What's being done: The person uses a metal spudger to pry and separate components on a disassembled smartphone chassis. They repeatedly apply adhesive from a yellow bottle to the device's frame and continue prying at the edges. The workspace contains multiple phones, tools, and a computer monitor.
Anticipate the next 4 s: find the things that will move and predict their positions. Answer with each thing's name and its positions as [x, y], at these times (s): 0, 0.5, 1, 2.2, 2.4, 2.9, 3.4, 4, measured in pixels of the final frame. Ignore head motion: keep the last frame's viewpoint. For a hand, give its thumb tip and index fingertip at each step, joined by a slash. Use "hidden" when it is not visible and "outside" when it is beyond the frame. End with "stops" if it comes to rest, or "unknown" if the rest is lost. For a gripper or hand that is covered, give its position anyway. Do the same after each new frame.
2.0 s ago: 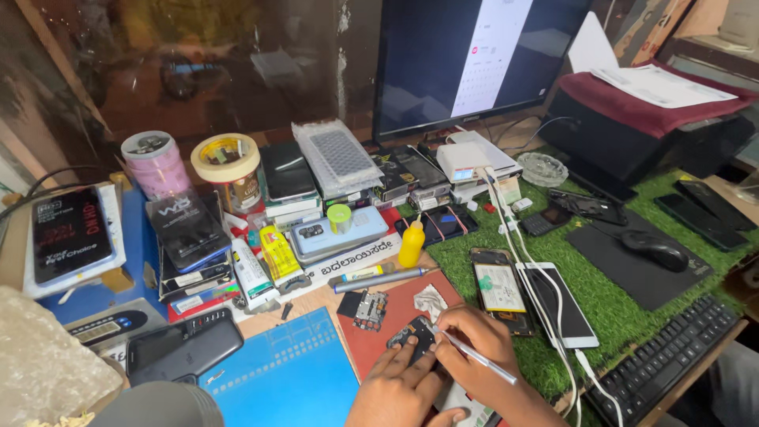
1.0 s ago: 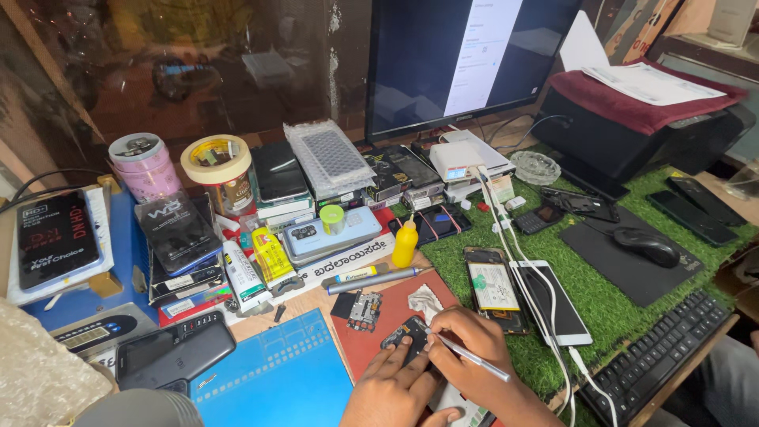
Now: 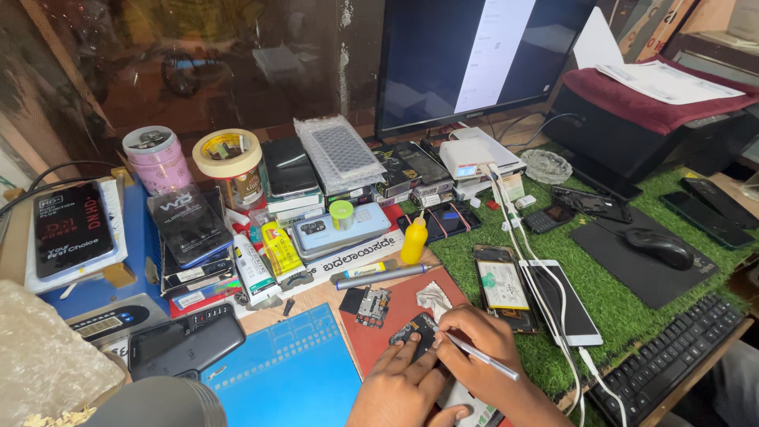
left hand: [465, 414]/[433, 378] [466, 415]/[437, 378] [462, 423]/[432, 378] [434, 388]/[433, 374] stops

